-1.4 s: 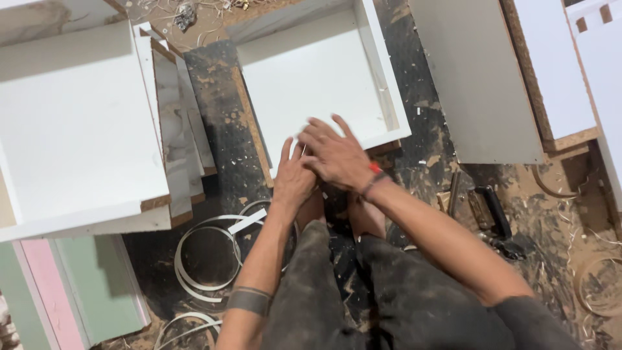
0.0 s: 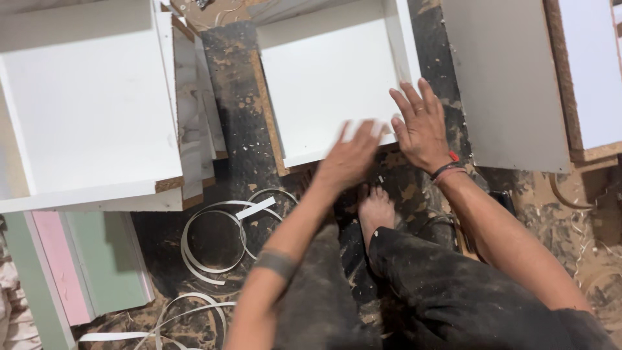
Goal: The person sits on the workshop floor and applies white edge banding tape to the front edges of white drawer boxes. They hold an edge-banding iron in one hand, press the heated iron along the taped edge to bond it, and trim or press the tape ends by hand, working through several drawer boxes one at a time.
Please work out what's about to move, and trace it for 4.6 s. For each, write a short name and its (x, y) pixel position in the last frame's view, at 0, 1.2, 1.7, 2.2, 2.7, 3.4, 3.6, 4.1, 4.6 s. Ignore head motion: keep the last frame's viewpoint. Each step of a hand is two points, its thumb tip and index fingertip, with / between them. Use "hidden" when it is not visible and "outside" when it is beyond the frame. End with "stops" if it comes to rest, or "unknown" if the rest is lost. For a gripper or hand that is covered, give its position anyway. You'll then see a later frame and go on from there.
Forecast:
white drawer box: (335, 83) (364, 86) (356, 88) (355, 95) (339, 101) (346, 104) (342, 100) (349, 91) (349, 91)
curled white edge banding strip: (231, 236) (231, 236) (231, 236) (236, 241) (237, 248) (226, 236) (220, 236) (228, 246) (244, 238)
left hand: (368, 152)/(381, 122) (286, 151)/(282, 138) (288, 257)/(287, 248) (255, 213)/(254, 203) (237, 238)/(233, 230) (281, 256)/(282, 246) (295, 238)/(297, 225) (340, 218)/(341, 209) (349, 213)/(348, 195)
right hand: (394, 118)/(393, 90) (424, 137)/(421, 108) (337, 150)/(356, 132) (417, 142)/(418, 134) (370, 157)/(376, 147) (387, 158)/(394, 147) (379, 160)/(386, 149) (354, 209)/(350, 210) (381, 190)/(379, 184)

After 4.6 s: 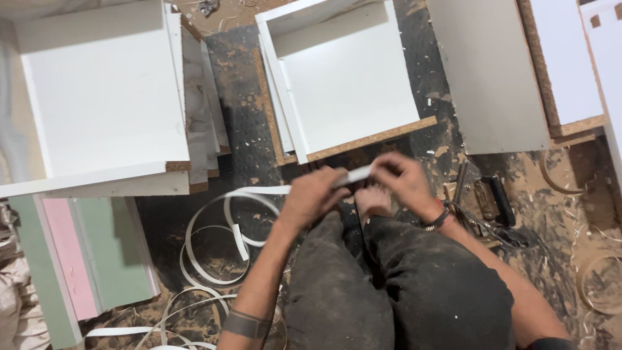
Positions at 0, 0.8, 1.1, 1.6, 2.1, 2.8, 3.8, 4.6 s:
curled white edge banding strip: (248, 214) (270, 201) (257, 179) (258, 177) (254, 182) (249, 187) (247, 185) (262, 177)
black-handled iron: (491, 201) (491, 201) (491, 201) (491, 201) (490, 204) (492, 204) (451, 155) (489, 192)
left hand: (346, 193)/(344, 176) (299, 156)/(298, 146) (325, 162)/(344, 136) (370, 142)/(376, 134) (373, 138)/(374, 136) (368, 140)/(373, 136) (367, 135)/(369, 134) (370, 135)/(371, 133)
right hand: (376, 173)/(373, 169) (426, 120)/(425, 118) (426, 119)/(427, 116) (439, 127)/(437, 120) (487, 173)/(488, 184) (488, 173)/(482, 188) (462, 130)/(463, 144) (501, 169)/(501, 181)

